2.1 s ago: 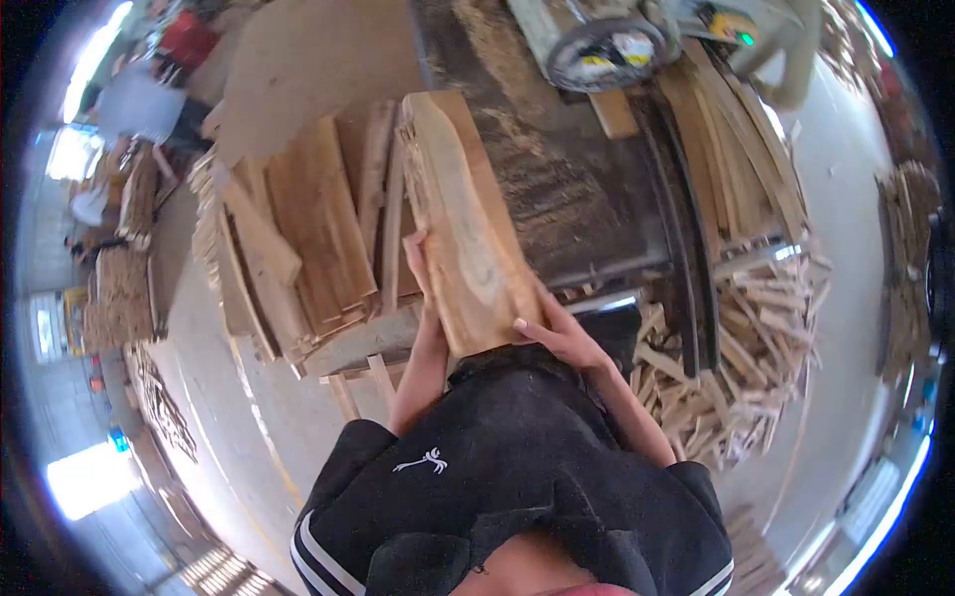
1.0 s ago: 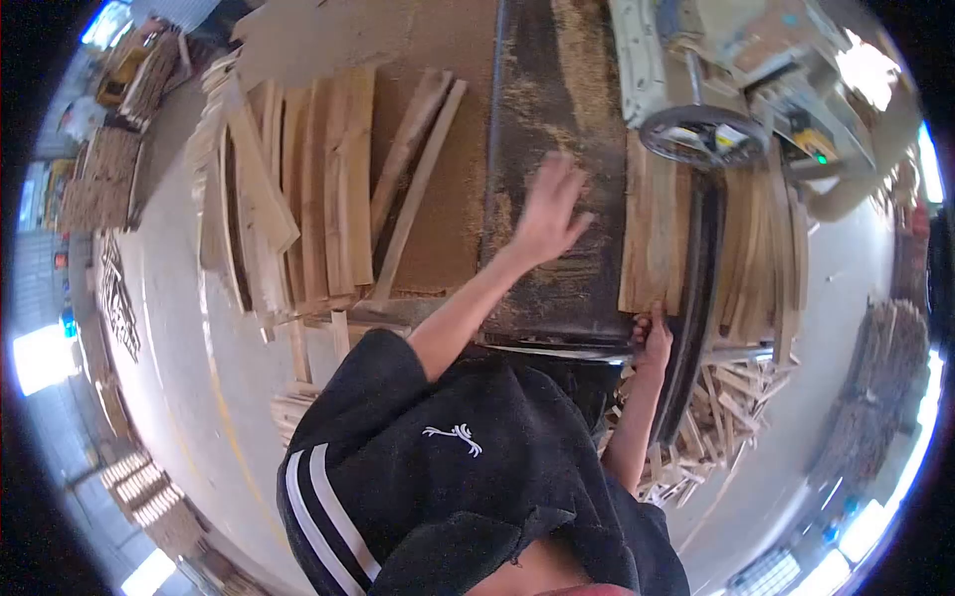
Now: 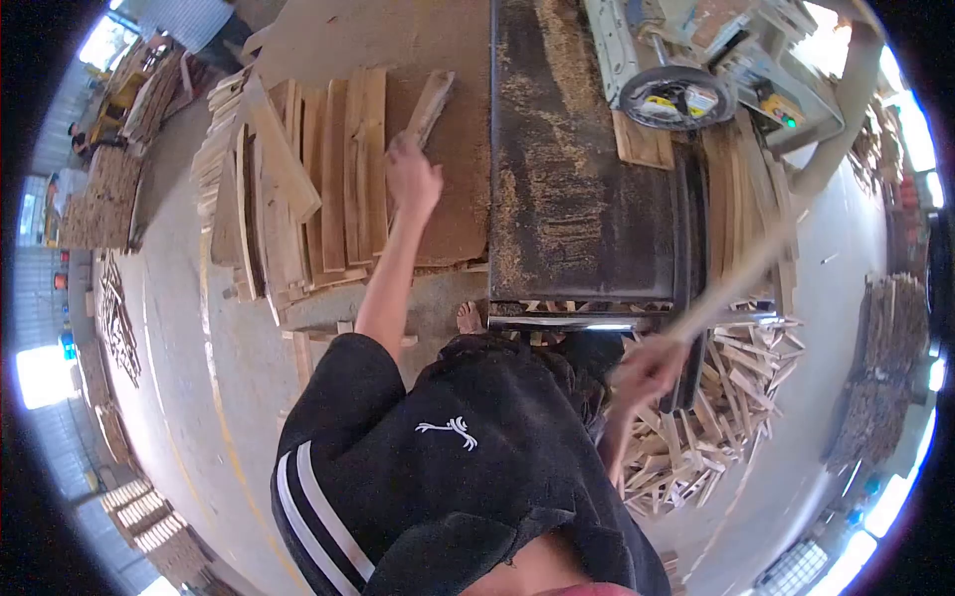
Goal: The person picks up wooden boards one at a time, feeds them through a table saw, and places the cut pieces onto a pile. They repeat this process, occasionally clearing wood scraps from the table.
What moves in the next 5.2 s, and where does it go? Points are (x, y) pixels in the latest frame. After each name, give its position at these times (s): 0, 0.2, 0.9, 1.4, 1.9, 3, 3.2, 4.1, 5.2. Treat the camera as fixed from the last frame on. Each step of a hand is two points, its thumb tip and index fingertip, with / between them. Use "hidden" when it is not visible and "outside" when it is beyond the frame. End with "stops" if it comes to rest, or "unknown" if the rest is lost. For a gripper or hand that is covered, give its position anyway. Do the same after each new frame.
thin pale wood strip: (731, 286) (766, 382) hidden hidden hidden hidden hidden hidden hidden
narrow bark-edged board: (421, 127) (448, 117) (662, 235) (670, 205) (670, 189) hidden hidden hidden hidden
narrow knotty board: hidden hidden (402, 161) (402, 161) (384, 144) (656, 241) (667, 223) (669, 220) (693, 231)
left hand: (434, 163)/(408, 137) (442, 155)/(423, 135) (663, 236)/(653, 230) (636, 173)/(633, 150) (421, 166)/(390, 146) (662, 318)/(651, 279) (679, 281)/(669, 239) (457, 168)/(427, 148) (678, 230)/(670, 202)
right hand: (641, 350)/(652, 346) (721, 368)/(750, 372) (659, 343)/(659, 334) (666, 254)/(665, 269) (663, 222)/(663, 234) (644, 362)/(634, 359) (654, 325)/(647, 330) (657, 317)/(648, 328) (660, 303)/(658, 316)

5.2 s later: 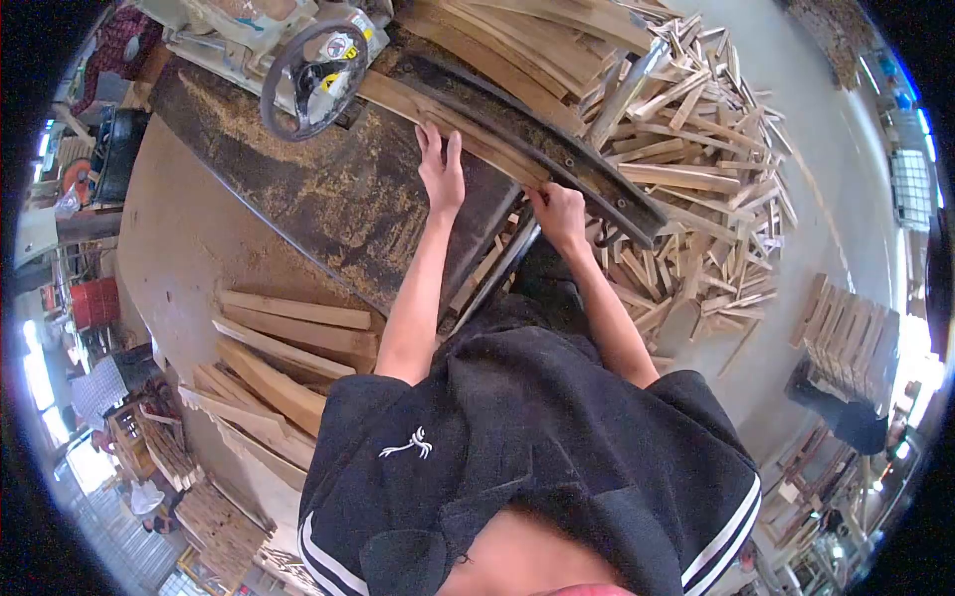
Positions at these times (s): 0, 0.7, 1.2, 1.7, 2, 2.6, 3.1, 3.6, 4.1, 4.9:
narrow knotty board: (452, 130) (386, 112) (342, 131) hidden hidden hidden hidden hidden hidden hidden
slim light wood slat: (295, 310) (280, 314) (310, 288) (430, 224) (667, 104) hidden hidden hidden hidden hidden
narrow brown board: (298, 332) (298, 332) (298, 332) (292, 334) (315, 309) (437, 218) (436, 131) (399, 113) (354, 112) hidden
narrow pale board: (284, 350) (284, 350) (284, 350) (284, 350) (284, 350) (284, 350) (284, 350) (277, 348) (382, 234) (449, 126)
left hand: (455, 134)/(430, 121) (307, 285)/(278, 303) (318, 301)/(307, 309) (322, 319)/(293, 330) (322, 321)/(319, 309) (462, 244)/(465, 229) (387, 159)/(400, 143) (298, 340)/(280, 358) (420, 247)/(410, 224) (358, 202)/(356, 193)
right hand: (528, 188)/(543, 195) (426, 127)/(447, 135) (396, 301)/(389, 269) (558, 308)/(548, 283) (689, 237)/(668, 210) (556, 271)/(557, 255) (504, 164)/(506, 183) (436, 123)/(442, 140) (517, 269)/(508, 245) (534, 164)/(540, 187)

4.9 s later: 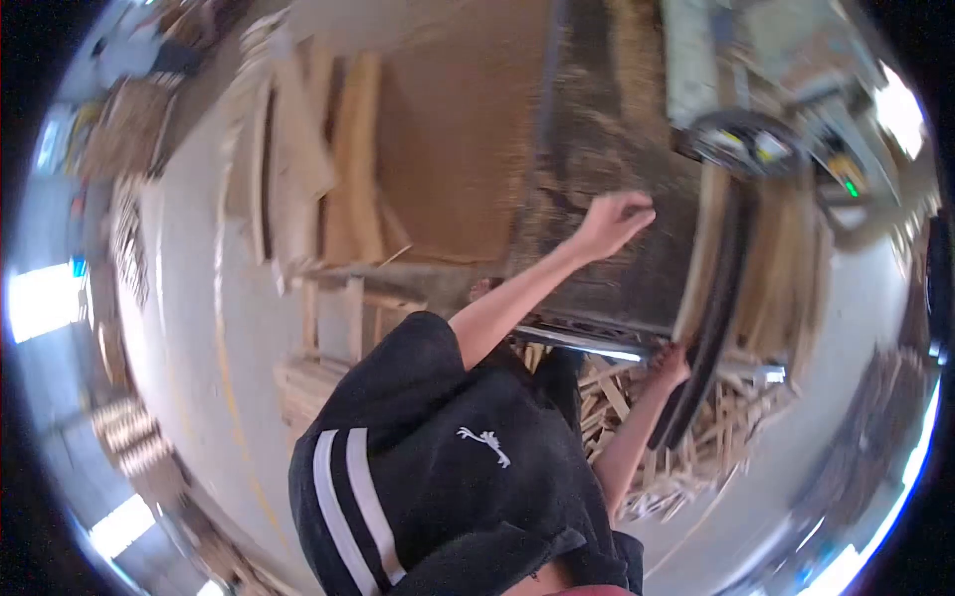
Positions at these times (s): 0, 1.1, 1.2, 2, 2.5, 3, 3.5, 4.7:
narrow pale board: (701, 253) (717, 228) (721, 227) (766, 254) hidden hidden hidden hidden
flat light tan plank: (303, 127) (525, 204) (553, 245) (693, 343) (708, 299) (704, 302) (718, 237) hidden
left hand: (642, 212)/(643, 200) (509, 242)/(528, 205) (536, 286)/(552, 243) (680, 413)/(677, 365) (697, 336)/(686, 310) (692, 337)/(698, 297) (688, 154)/(699, 150) outside
right hand: (686, 333)/(668, 345) (713, 263)/(696, 273) (716, 249)/(700, 258) (654, 416)/(648, 402) (664, 380)/(651, 372) (648, 392)/(652, 396) (698, 292)/(690, 305) (697, 216)/(697, 215)

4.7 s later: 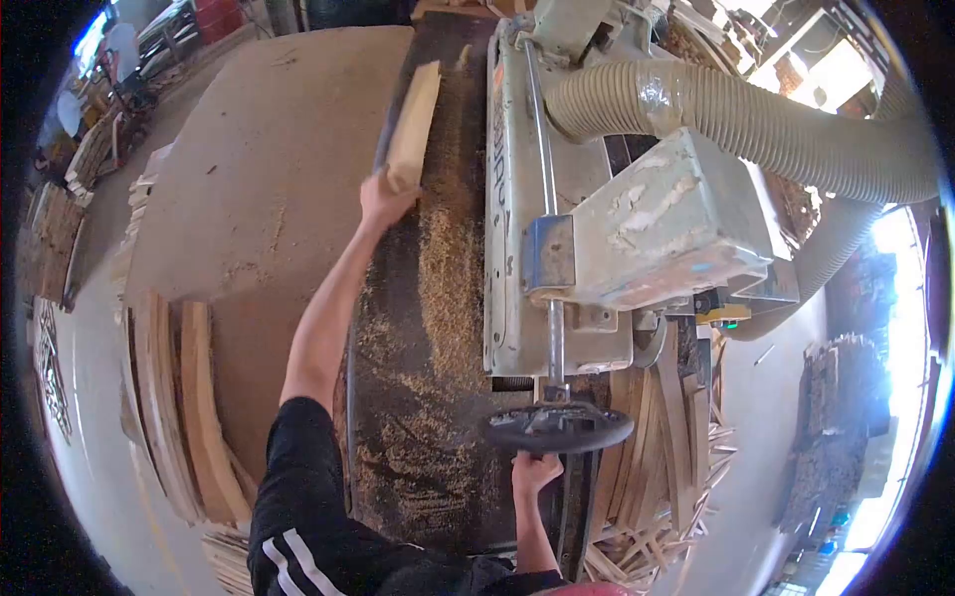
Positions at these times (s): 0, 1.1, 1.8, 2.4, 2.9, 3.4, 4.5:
rough-edged pale board: (412, 128) (546, 507) (534, 450) (552, 443) hidden hidden hidden
wavy-edged golden board: (206, 414) (206, 414) (201, 408) (439, 513) (535, 498) (537, 465) (555, 455)
smooth tan plank: hidden hidden (174, 402) (174, 402) (174, 402) (174, 402) (403, 467)
left hand: (413, 189)/(390, 175) (542, 532)/(525, 502) (228, 449)/(193, 437) (424, 530)/(432, 519) (531, 534)/(527, 514) (354, 460)/(327, 436) (475, 565)/(451, 541)
right hand: (533, 440)/(533, 439) (529, 557)/(513, 565) (543, 470)/(527, 488) outside/(488, 562) (524, 567)/(515, 567) (536, 511)/(522, 525) outside/(497, 583)

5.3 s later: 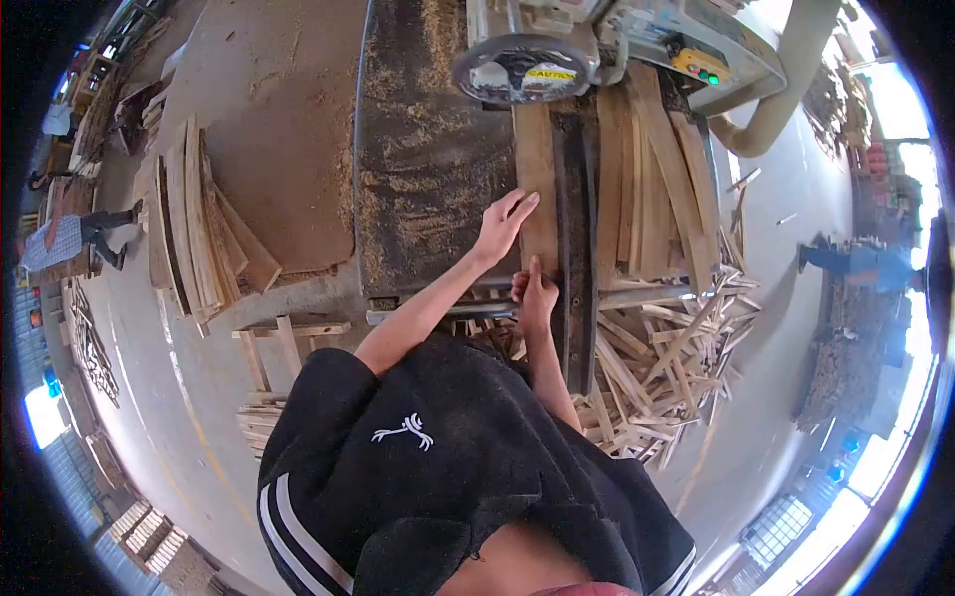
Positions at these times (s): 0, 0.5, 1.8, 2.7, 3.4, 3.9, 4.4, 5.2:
smooth tan plank: (536, 188) (531, 159) hidden hidden hidden hidden hidden hidden
narrow light plank: (201, 216) (201, 216) (219, 212) (548, 205) (531, 142) (513, 123) hidden hidden
thin pale wood offcut: hidden hidden (202, 217) (202, 217) (195, 207) (280, 192) (749, 252) hidden
straight tan slat: hidden hidden hidden hidden (189, 223) (189, 223) (192, 222) (388, 236)
slender wooden batten: hidden hidden hidden hidden (179, 235) (179, 235) (181, 234) (362, 243)
left hand: (529, 199)/(521, 188) (209, 221)/(177, 228) (219, 239)/(222, 239) (560, 226)/(548, 222) (209, 218)/(183, 223) (282, 216)/(283, 212) (204, 241)/(173, 254) (353, 281)/(384, 263)
right hand: (535, 259)/(519, 278) (535, 195)/(520, 214) (700, 329)/(699, 303) (547, 299)/(530, 305) (545, 173)/(529, 186) (428, 226)/(433, 211) (640, 309)/(661, 304) (430, 305)/(444, 270)

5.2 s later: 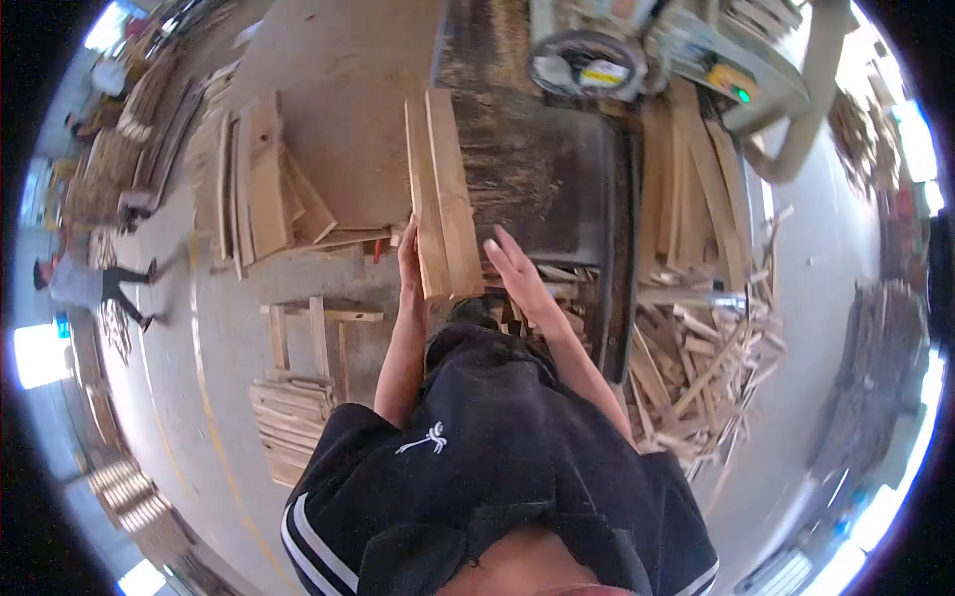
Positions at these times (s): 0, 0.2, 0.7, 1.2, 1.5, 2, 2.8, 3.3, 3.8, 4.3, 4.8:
straight tan slat: (452, 191) (511, 202) (583, 221) (600, 208) (598, 182) (590, 147) (601, 114) hidden hidden hidden hidden
slender wooden batten: (425, 197) (451, 200) (463, 198) (463, 198) (463, 198) (456, 186) (565, 229) (593, 190) (589, 161) (591, 139) (595, 114)
left hand: (417, 218)/(447, 211) (449, 227)/(461, 229) (567, 240)/(568, 240) (611, 246)/(593, 218) (600, 191)/(587, 174) (471, 177)/(438, 170) (567, 226)/(565, 219) (590, 176)/(579, 161) (291, 179)/(248, 187) (310, 200)/(264, 193) (313, 213)/(257, 218)
right hand: (486, 251)/(500, 227) (513, 268)/(531, 241) (561, 301)/(584, 272) (575, 304)/(561, 303) (577, 253)/(573, 269) (578, 186)/(575, 208) (566, 337)/(563, 331) (589, 269)/(571, 285) (595, 209)/(579, 224) (596, 163)/(579, 173) (571, 234)/(564, 240)

